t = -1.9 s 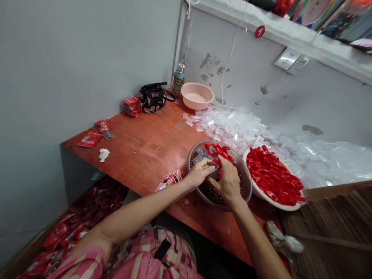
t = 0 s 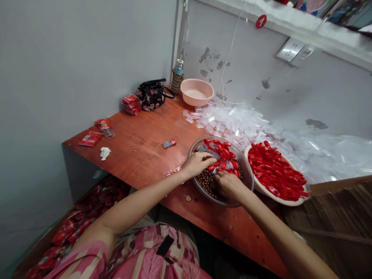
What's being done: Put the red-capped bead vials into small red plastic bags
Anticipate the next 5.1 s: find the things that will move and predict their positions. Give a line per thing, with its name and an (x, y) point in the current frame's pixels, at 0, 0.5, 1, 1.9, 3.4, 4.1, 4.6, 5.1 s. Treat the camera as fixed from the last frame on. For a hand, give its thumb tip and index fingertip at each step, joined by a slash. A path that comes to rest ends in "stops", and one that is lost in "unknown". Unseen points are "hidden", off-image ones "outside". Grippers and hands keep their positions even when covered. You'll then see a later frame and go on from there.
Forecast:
clear plastic bead vial: (222, 171) (218, 171) (218, 169) (217, 165) (217, 175) (215, 170) (214, 164) (172, 140)
left hand: (217, 161)/(217, 158) (211, 167)/(219, 159) (209, 159)/(213, 152) (221, 171)/(223, 165) (218, 177)/(225, 176) (218, 168)/(222, 165) (218, 165)/(219, 161) (174, 141)/(175, 138)
right hand: (221, 184)/(217, 181) (219, 178)/(218, 167) (212, 184)/(207, 177) (234, 174)/(231, 165) (225, 178)/(226, 181) (218, 176)/(223, 155) (210, 170)/(219, 152) (219, 172)/(211, 167)

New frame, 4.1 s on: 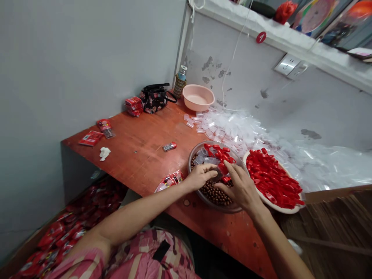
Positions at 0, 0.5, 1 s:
clear plastic bead vial: (215, 174) (214, 168) (173, 144)
left hand: (219, 173)/(222, 170) (218, 170)/(220, 166) (174, 145)/(176, 141)
right hand: (218, 181)/(223, 160) (210, 174)/(220, 157) (218, 177)/(211, 172)

